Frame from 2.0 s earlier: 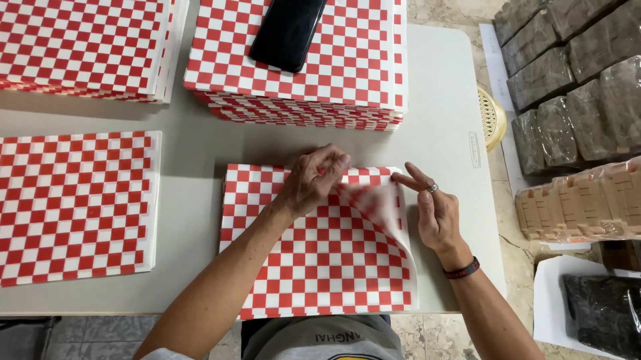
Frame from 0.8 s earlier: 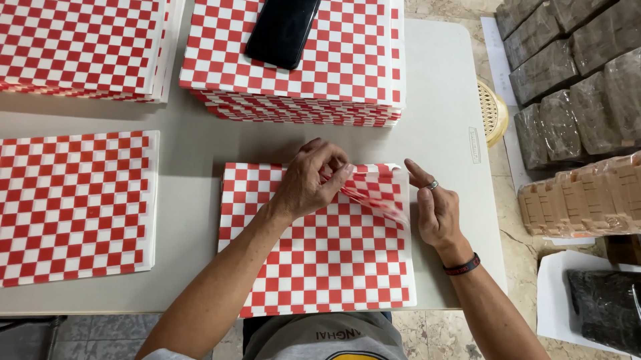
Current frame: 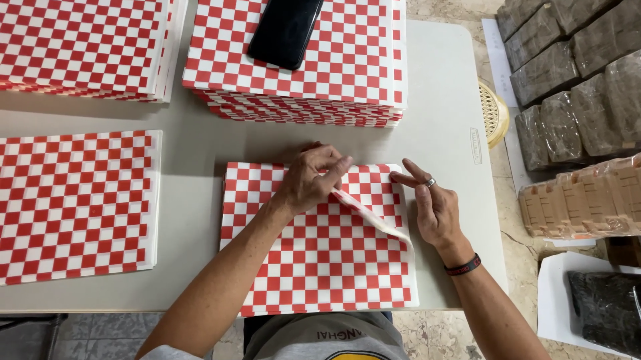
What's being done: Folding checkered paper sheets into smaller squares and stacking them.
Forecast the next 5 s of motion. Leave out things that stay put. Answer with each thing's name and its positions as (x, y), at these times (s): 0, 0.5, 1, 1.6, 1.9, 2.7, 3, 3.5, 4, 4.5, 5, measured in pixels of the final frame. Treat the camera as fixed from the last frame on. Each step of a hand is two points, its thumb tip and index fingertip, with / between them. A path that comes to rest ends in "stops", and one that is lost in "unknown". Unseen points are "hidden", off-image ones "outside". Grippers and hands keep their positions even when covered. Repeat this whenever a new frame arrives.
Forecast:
sheaf of red-and-white checkered paper: (319, 239) (320, 238) (320, 239) (321, 239) (323, 238) (332, 236) stops
left hand: (349, 159)/(336, 188) (351, 163)/(340, 182) (355, 165)/(340, 184) (349, 168)/(345, 180) (350, 165)/(336, 192) (359, 186)/(347, 182) (361, 193)/(355, 178) (359, 188)/(353, 186) (360, 184)/(339, 188) (357, 191)/(360, 163) (357, 178)/(343, 192)
right hand: (426, 190)/(406, 162) (425, 193)/(407, 160) (412, 194)/(395, 165) (428, 193)/(410, 162) (420, 188)/(404, 162) (418, 186)/(397, 161) (432, 177)/(417, 150) (436, 171)/(422, 148) (415, 187)/(401, 164) (407, 194)/(389, 168) (423, 189)/(403, 161)

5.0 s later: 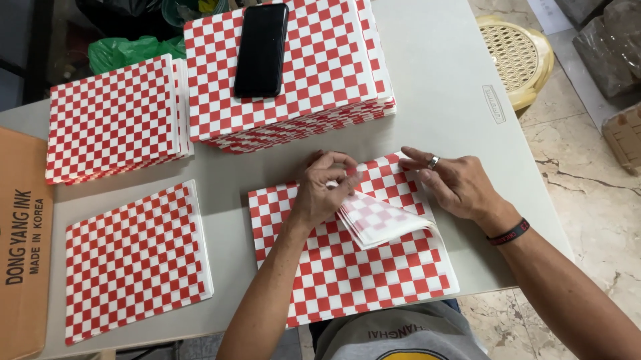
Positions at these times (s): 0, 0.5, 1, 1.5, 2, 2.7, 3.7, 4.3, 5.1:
left hand: (360, 178)/(352, 195) (354, 169)/(350, 192) (365, 183)/(356, 183) (363, 186)/(359, 183) (358, 172)/(357, 185) (365, 187)/(355, 173) (356, 191)/(361, 188) (357, 190)/(365, 187) (359, 188)/(367, 181)
right hand: (427, 172)/(402, 149) (432, 170)/(406, 147) (426, 184)/(400, 153) (424, 179)/(398, 154) (432, 174)/(411, 143) (428, 173)/(415, 137) (402, 173)/(398, 180) (396, 174)/(395, 184) (406, 189)/(411, 196)

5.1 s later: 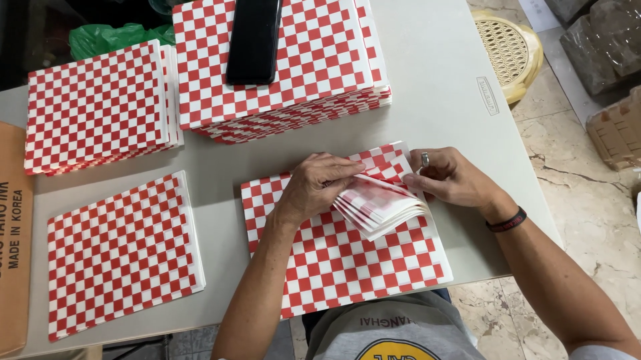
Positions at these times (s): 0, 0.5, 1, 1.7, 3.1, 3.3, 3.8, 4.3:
left hand: (356, 178)/(364, 171) (350, 174)/(351, 182) (364, 181)/(368, 170) (358, 185)/(357, 182) (356, 168)/(348, 165) (336, 154)/(351, 180) (356, 167)/(346, 184) (342, 155)/(345, 176)
right hand: (403, 179)/(408, 186) (406, 178)/(415, 187) (404, 183)/(418, 186) (422, 177)/(398, 171) (439, 163)/(412, 127) (442, 155)/(414, 131) (412, 164)/(388, 144) (426, 157)/(398, 142)

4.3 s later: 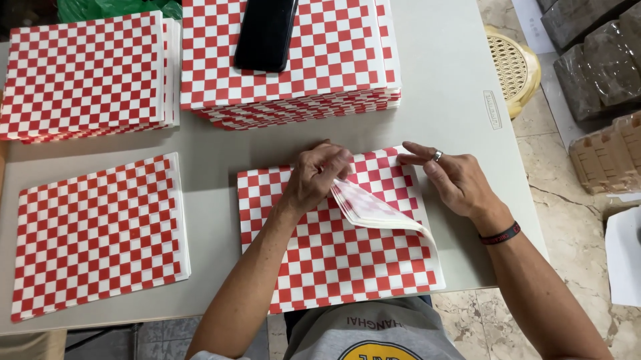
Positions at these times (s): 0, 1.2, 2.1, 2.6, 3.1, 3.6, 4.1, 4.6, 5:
left hand: (349, 153)/(348, 174) (360, 163)/(352, 180) (361, 166)/(344, 179) (362, 176)/(356, 171) (354, 157)/(348, 182) (356, 160)/(350, 164) (362, 167)/(346, 178) (364, 173)/(358, 170) (360, 172)/(363, 168)
right hand: (432, 164)/(405, 145) (415, 175)/(390, 154) (441, 160)/(414, 135) (439, 158)/(413, 136) (429, 165)/(402, 145) (437, 163)/(412, 138) (431, 169)/(406, 142) (439, 162)/(417, 135) (421, 175)/(411, 156)

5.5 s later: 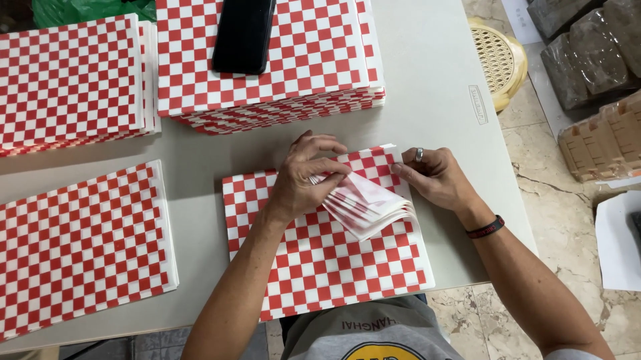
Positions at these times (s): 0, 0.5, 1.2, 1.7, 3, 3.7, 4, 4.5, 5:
left hand: (343, 175)/(348, 172) (354, 179)/(354, 167) (351, 184)/(344, 195) (362, 182)/(359, 164) (356, 185)/(355, 181) (355, 189)/(357, 184) (344, 170)/(351, 139) (332, 165)/(340, 187) (349, 168)/(340, 183)
right hand: (394, 167)/(400, 177) (384, 173)/(390, 179) (389, 171)/(389, 177) (380, 178)/(387, 185) (391, 176)/(383, 165) (392, 171)/(391, 174) (427, 169)/(382, 176) (423, 174)/(390, 161) (415, 179)/(380, 162)

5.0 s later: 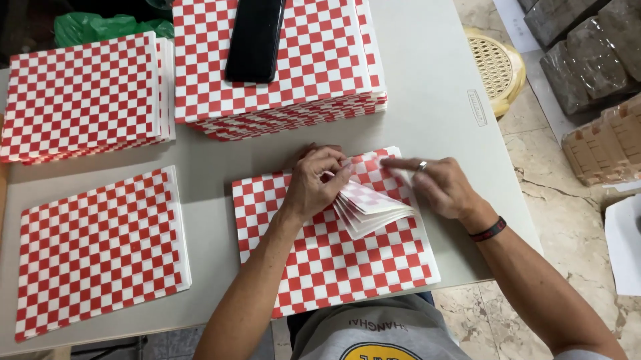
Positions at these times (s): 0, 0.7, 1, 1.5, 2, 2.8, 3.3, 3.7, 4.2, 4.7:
sheaf of red-and-white checkered paper: (333, 233) (334, 233) (335, 233) (339, 231) (332, 221) (324, 221) (327, 236) (325, 232) (323, 230) (320, 229)
left hand: (354, 168)/(345, 182) (331, 151)/(341, 177) (341, 181)/(354, 146) (277, 233)/(241, 203) (214, 242)/(219, 231) (241, 256)/(247, 241) (314, 199)/(307, 162) (349, 166)/(363, 149) (343, 164)/(353, 154) (356, 149)/(354, 179)
right hand: (416, 175)/(382, 160) (425, 163)/(397, 137) (394, 189)/(404, 157) (396, 191)/(392, 192) (443, 195)/(436, 188) (416, 205)/(414, 212) (399, 220)/(400, 235) (394, 221)/(394, 236) (434, 170)/(424, 147) (409, 182)/(390, 152)

